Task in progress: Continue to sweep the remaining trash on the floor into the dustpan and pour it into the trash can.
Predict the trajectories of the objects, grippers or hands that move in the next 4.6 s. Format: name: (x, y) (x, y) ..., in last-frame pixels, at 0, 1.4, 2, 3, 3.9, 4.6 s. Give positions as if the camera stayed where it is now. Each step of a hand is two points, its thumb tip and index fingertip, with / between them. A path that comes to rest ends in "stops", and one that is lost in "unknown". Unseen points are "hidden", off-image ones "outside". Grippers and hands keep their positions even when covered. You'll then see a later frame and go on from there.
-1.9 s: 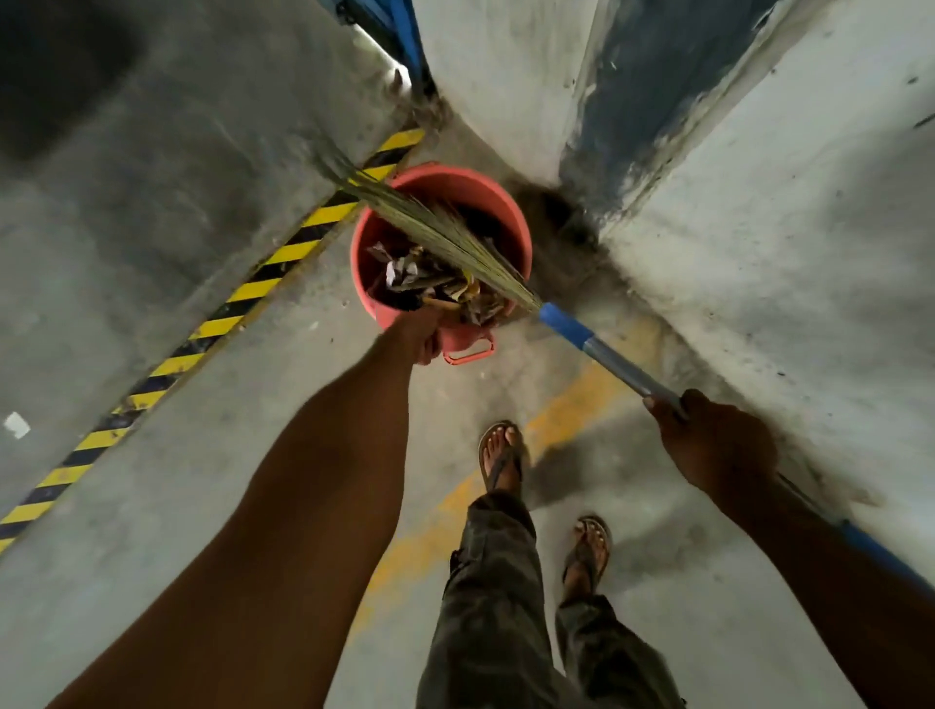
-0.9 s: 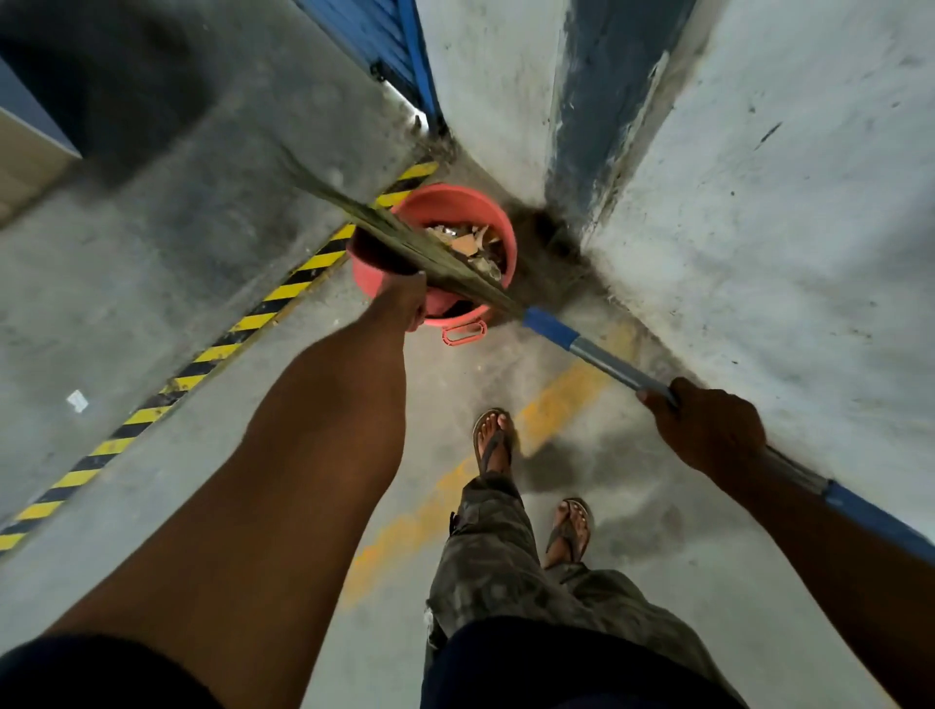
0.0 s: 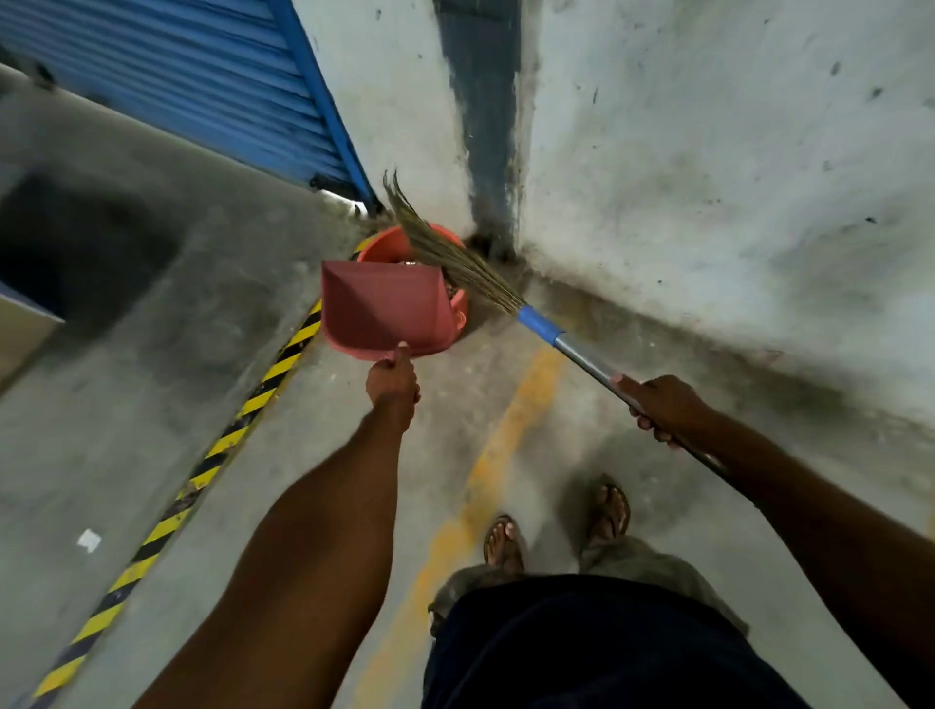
grass broom with blue and silver handle: (539, 325) outside hidden hidden hidden hidden
red plastic dustpan: (387, 308) outside outside hidden hidden hidden
left hand: (404, 348)/(411, 376) outside outside unknown
right hand: (617, 378)/(637, 424) outside unknown

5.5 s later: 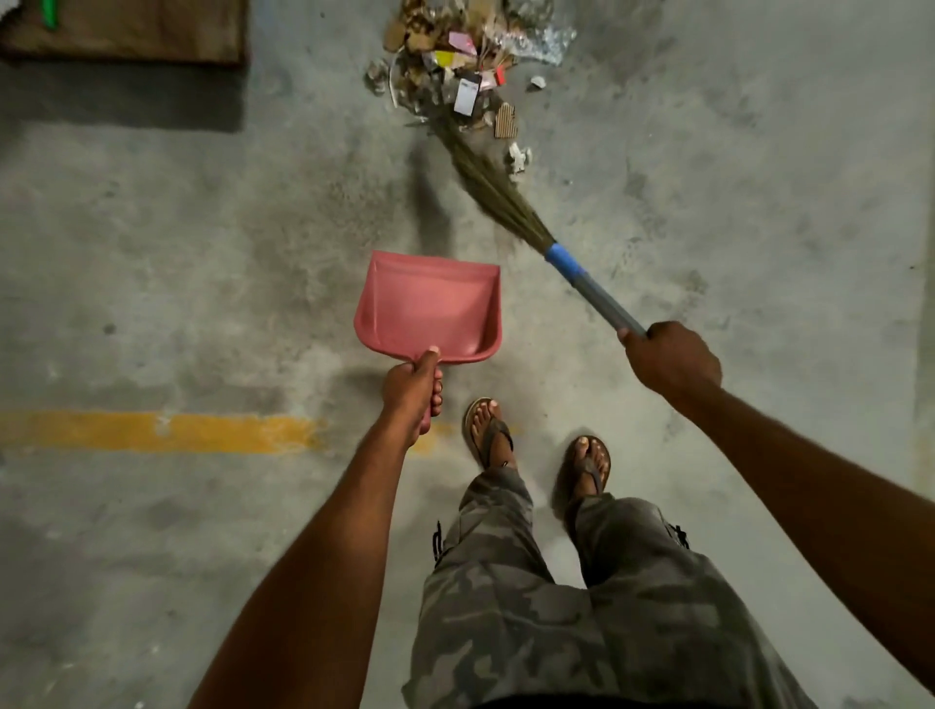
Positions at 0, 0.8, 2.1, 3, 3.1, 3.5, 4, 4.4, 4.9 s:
grass broom with blue and silver handle: (564, 262) (662, 154) (626, 86) outside outside outside (593, 32) (537, 67) (532, 112)
red plastic dustpan: (431, 307) (543, 264) (467, 146) (494, 31) (498, 27) (510, 9) (458, 97) (439, 179) (449, 124)
bunch of wrappers and paper trash: (460, 61) (564, 22) outside outside outside outside (451, 70) (451, 70) (446, 84)
left hand: (436, 351)/(442, 376) (550, 311)/(561, 335) (478, 190)/(488, 217) (511, 75)/(521, 99) (514, 70)/(523, 94) (520, 60)/(526, 83) (465, 144)/(470, 163) (440, 203)/(443, 216) (448, 135)/(451, 153)
right hand: (623, 329)/(645, 355) (731, 205)/(752, 221) (716, 132)/(745, 168) outside/(703, 6) outside/(732, 3) outside/(722, 10) (658, 95)/(688, 133) (583, 120)/(600, 143) (580, 152)/(593, 163)

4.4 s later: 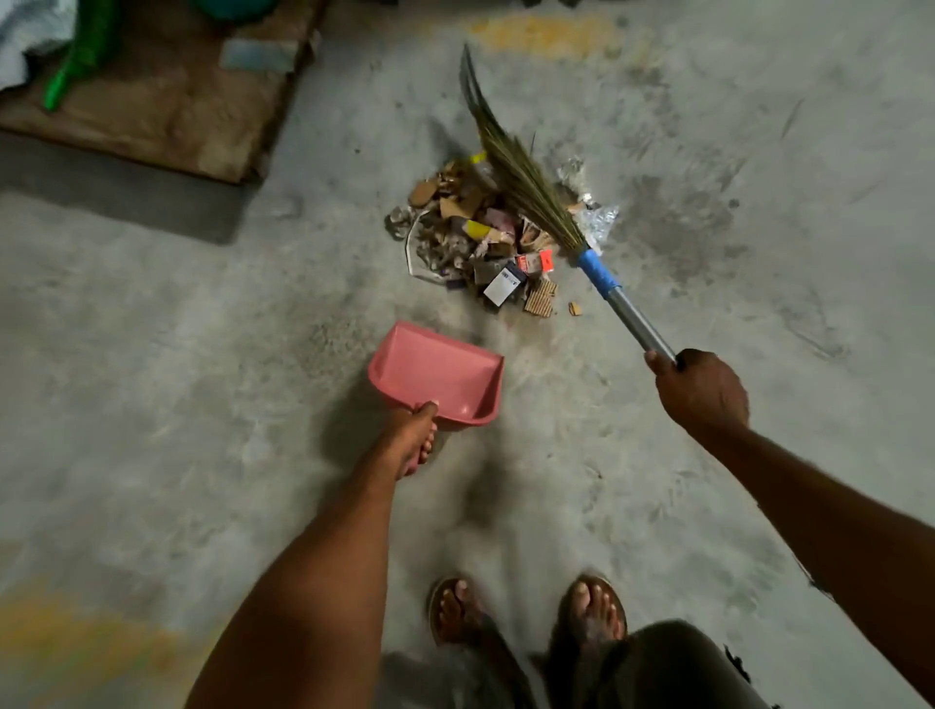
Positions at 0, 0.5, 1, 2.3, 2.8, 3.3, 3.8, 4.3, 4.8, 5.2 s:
grass broom with blue and silver handle: (598, 272) (577, 304) (571, 328) (584, 332) (706, 275) outside hidden hidden hidden hidden
red plastic dustpan: (438, 374) (470, 292) (473, 288) (467, 271) (441, 137) hidden hidden hidden hidden hidden
bunch of wrappers and paper trash: (482, 241) (476, 246) (463, 243) (471, 232) (455, 110) outside outside hidden hidden hidden
left hand: (434, 404)/(434, 427) (466, 303)/(466, 324) (473, 296)/(474, 317) (468, 282)/(471, 306) (450, 174)/(460, 226) outside/(209, 155) unknown
right hand: (655, 352)/(676, 388) (633, 364)/(648, 382) (628, 385)/(647, 404) (664, 411)/(690, 429) (921, 452)/outside unknown

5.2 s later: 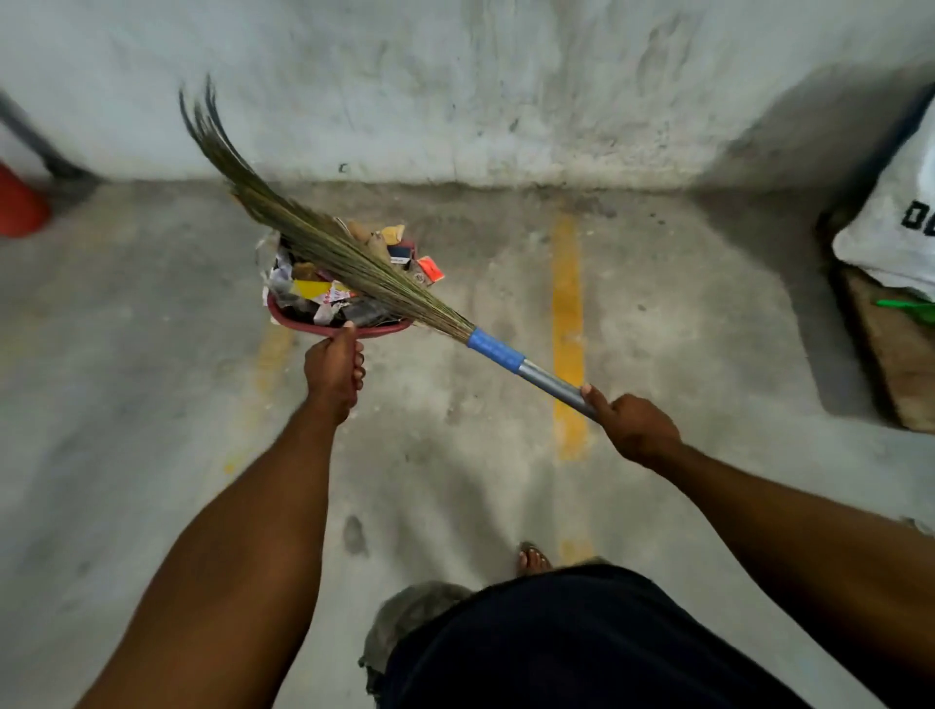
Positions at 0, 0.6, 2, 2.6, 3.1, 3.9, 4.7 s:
grass broom with blue and silver handle: (495, 351) (258, 297) outside outside outside outside outside
red plastic dustpan: (340, 295) (83, 275) outside outside outside outside outside
bunch of wrappers and paper trash: (348, 276) (126, 273) outside outside outside outside outside
left hand: (355, 326)/(362, 351) (107, 303)/(116, 322) outside outside outside outside outside
right hand: (580, 390)/(613, 440) (322, 306)/(373, 345) (5, 162)/(45, 180) outside outside outside outside

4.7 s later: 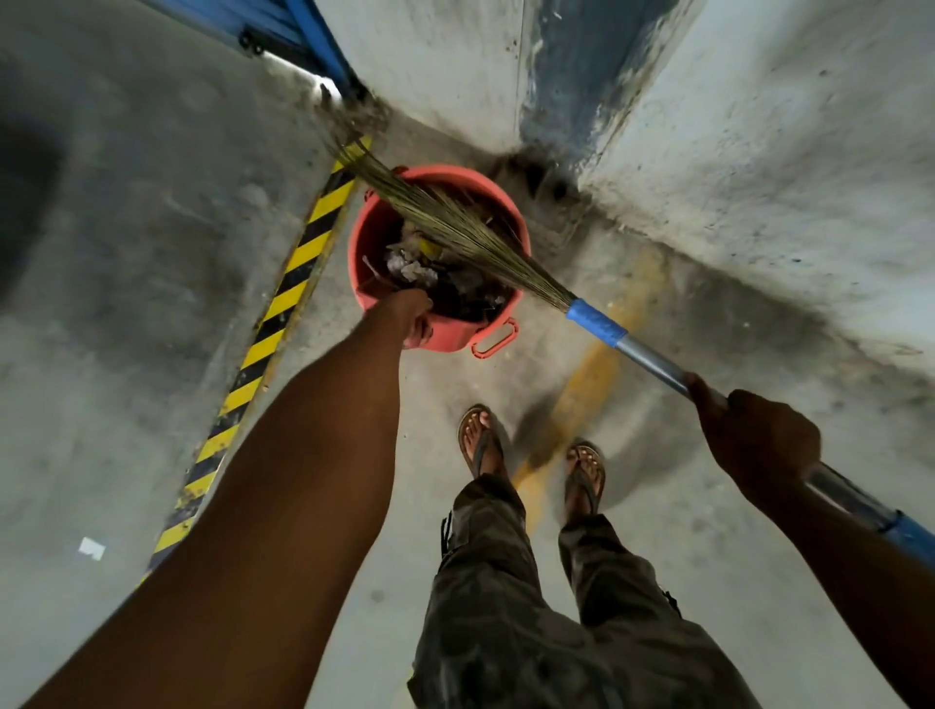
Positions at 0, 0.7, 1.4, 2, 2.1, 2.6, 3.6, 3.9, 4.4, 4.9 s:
grass broom with blue and silver handle: (596, 323) (591, 357) (642, 517) outside outside outside outside outside outside outside
red plastic dustpan: (431, 292) (397, 314) (371, 416) (505, 652) (541, 708) outside outside outside outside outside
left hand: (427, 314)/(422, 314) (405, 318)/(404, 325) (399, 451)/(407, 493) (493, 686)/outside outside outside outside outside outside outside
right hand: (692, 383)/(734, 439) (684, 444)/(723, 507) (762, 630)/(761, 691) outside outside outside outside outside outside outside

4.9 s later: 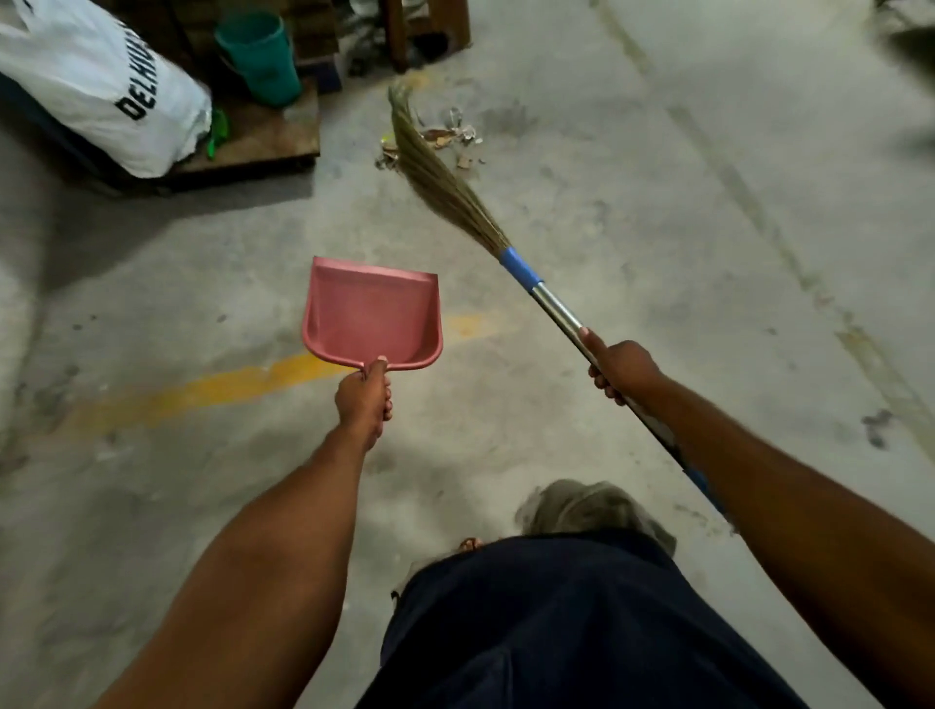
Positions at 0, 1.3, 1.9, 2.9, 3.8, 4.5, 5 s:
grass broom with blue and silver handle: (520, 269) (495, 32) (459, 91) (412, 82) (499, 93) (508, 48) (491, 42)
red plastic dustpan: (373, 313) (412, 57) (399, 90) (372, 91) (430, 79) (439, 57) (428, 54)
pile of cardboard scraps: (438, 142) (438, 142) (438, 142) (420, 117) (440, 83) (452, 54) (439, 38)
left hand: (384, 360)/(389, 385) (419, 81)/(422, 91) (412, 105)/(420, 108) (381, 107)/(387, 110) (434, 95)/(438, 101) (446, 73)/(451, 81) (431, 72)/(435, 76)
right hand: (578, 327)/(593, 378) (525, 51)/(535, 76) (486, 92)/(493, 96) (436, 94)/(442, 96) (526, 94)/(539, 100) (540, 55)/(553, 61) (521, 51)/(531, 66)

